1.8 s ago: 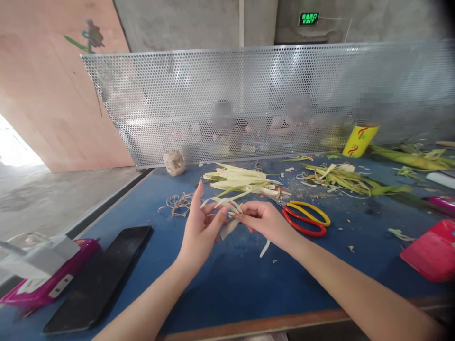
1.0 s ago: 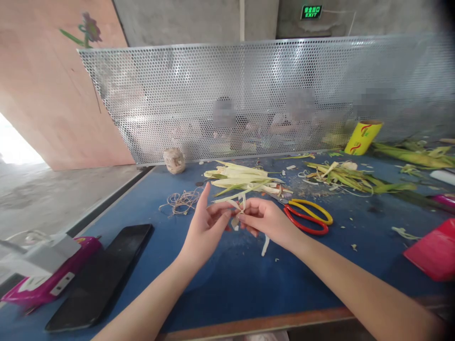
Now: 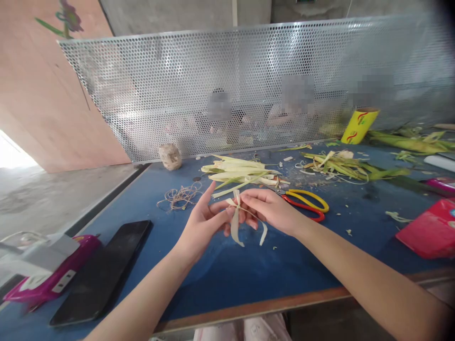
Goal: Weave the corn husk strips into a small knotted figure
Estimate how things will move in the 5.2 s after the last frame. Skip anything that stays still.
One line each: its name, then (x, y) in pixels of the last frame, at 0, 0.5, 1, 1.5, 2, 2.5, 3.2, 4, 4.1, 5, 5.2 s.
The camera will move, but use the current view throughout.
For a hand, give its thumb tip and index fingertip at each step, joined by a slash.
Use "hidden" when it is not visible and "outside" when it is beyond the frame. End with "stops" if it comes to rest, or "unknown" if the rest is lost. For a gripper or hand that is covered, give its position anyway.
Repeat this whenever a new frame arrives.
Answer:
left hand: (235, 209)/(214, 183) (238, 208)/(217, 183) (243, 207)/(223, 184) (246, 212)/(229, 187) (231, 204)/(222, 186) (230, 203)/(199, 175) (233, 206)/(199, 178) (246, 222)/(207, 185) (245, 221)/(209, 185) (233, 208)/(210, 186) (235, 207)/(214, 187)
right hand: (240, 196)/(237, 211) (236, 207)/(225, 204) (239, 202)/(230, 204) (241, 198)/(233, 202) (240, 199)/(229, 200) (236, 205)/(235, 210) (237, 198)/(237, 210) (236, 199)/(236, 208) (236, 202)/(234, 206) (243, 216)/(232, 216) (239, 220)/(234, 222)

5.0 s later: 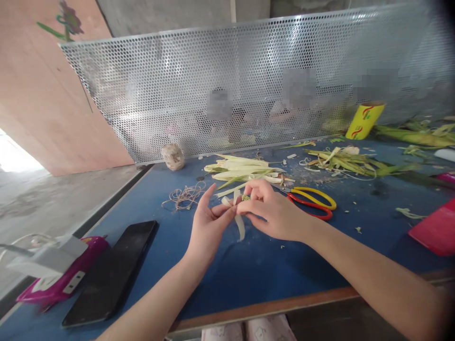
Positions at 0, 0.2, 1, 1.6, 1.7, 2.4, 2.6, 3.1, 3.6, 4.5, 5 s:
small knotted corn husk figure with loose strips: (241, 203) (241, 207) (241, 204) (241, 204) (242, 204) (240, 203) (240, 204) (242, 205) (241, 206) (243, 215) (246, 211)
left hand: (240, 207)/(215, 186) (242, 206)/(219, 186) (240, 208)/(214, 180) (240, 209)/(217, 181) (240, 209)/(219, 182) (237, 206)/(219, 184) (238, 208)/(220, 185) (244, 216)/(226, 185) (240, 206)/(223, 183) (247, 220)/(219, 190) (254, 224)/(221, 188)
right hand: (250, 215)/(239, 215) (245, 219)/(241, 221) (244, 202)/(248, 206) (245, 201)/(253, 205) (245, 201)/(252, 205) (246, 218)/(254, 222) (246, 229)/(249, 235) (248, 193)/(237, 208) (248, 198)/(239, 204) (245, 215)/(242, 221) (245, 211)/(241, 213)

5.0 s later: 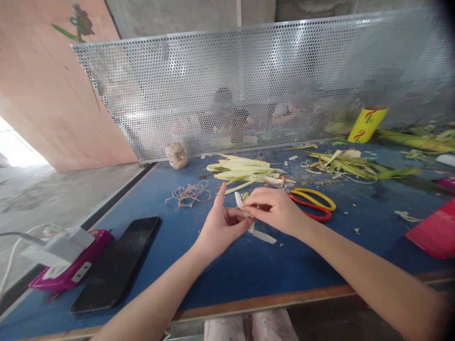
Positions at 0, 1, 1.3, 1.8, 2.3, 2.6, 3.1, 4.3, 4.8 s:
left hand: (255, 221)/(223, 186) (256, 218)/(223, 181) (252, 217)/(220, 186) (250, 215)/(219, 187) (248, 212)/(220, 186) (249, 212)/(224, 185) (248, 211)/(225, 184) (248, 214)/(237, 192) (249, 210)/(232, 192)
right hand: (246, 209)/(242, 210) (242, 209)/(237, 199) (244, 211)/(236, 195) (247, 212)/(250, 212) (251, 214)/(253, 216) (253, 212)/(256, 213) (253, 212)/(255, 214) (253, 217)/(257, 221) (250, 215)/(254, 221)

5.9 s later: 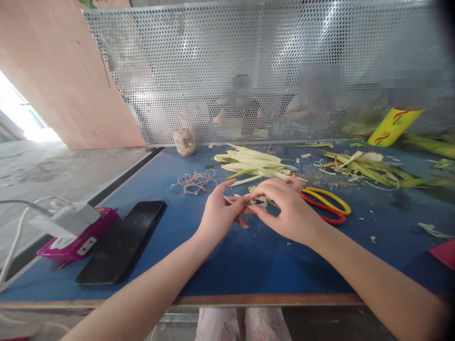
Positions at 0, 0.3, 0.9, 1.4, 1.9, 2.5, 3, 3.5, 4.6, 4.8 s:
left hand: (252, 198)/(236, 181) (250, 197)/(233, 179) (237, 188)/(238, 178) (242, 191)/(240, 178) (245, 192)/(247, 181) (234, 185)/(230, 167) (236, 185)/(229, 164) (244, 193)/(239, 167) (255, 200)/(203, 160) (255, 198)/(207, 161)
right hand: (257, 205)/(254, 202) (259, 198)/(258, 199) (251, 211)/(248, 201) (257, 201)/(260, 209) (254, 206)/(254, 210) (266, 211)/(275, 221) (260, 207)/(261, 220) (253, 202)/(248, 191) (250, 200)/(247, 197) (252, 197)/(248, 197)

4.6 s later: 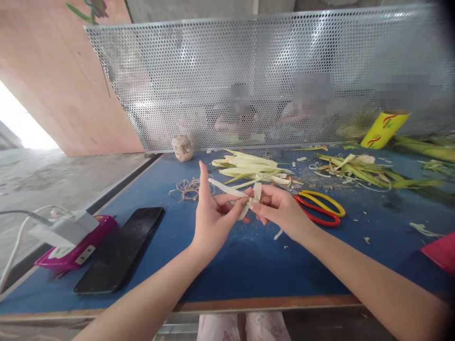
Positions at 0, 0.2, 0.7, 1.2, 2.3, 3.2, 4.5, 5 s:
left hand: (250, 205)/(200, 167) (250, 203)/(204, 168) (243, 200)/(201, 170) (265, 223)/(211, 175) (261, 214)/(232, 177) (248, 200)/(218, 171) (241, 199)/(231, 169) (254, 209)/(225, 171)
right hand: (246, 206)/(243, 202) (248, 202)/(244, 202) (248, 200)/(255, 205) (252, 194)/(254, 198) (254, 194)/(243, 198) (257, 203)/(253, 201) (246, 204)/(246, 210) (250, 196)/(245, 205)

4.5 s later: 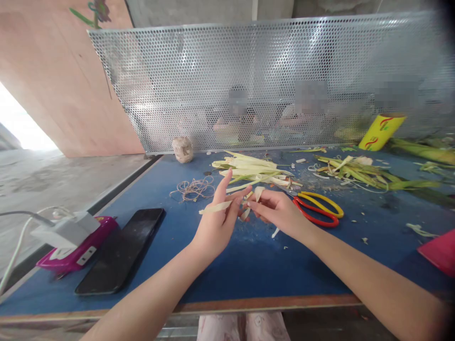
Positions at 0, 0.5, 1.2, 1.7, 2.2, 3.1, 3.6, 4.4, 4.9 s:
left hand: (242, 200)/(232, 170) (255, 209)/(225, 172) (257, 215)/(223, 174) (261, 211)/(232, 177) (263, 210)/(237, 176) (250, 201)/(224, 171) (248, 195)/(222, 171) (249, 197)/(217, 170) (249, 201)/(220, 174)
right hand: (247, 204)/(247, 210) (251, 196)/(246, 205) (250, 197)/(239, 202) (248, 206)/(243, 201) (256, 197)/(247, 197) (258, 205)/(265, 211) (249, 210)/(246, 199) (245, 213)/(253, 219) (248, 213)/(250, 223)

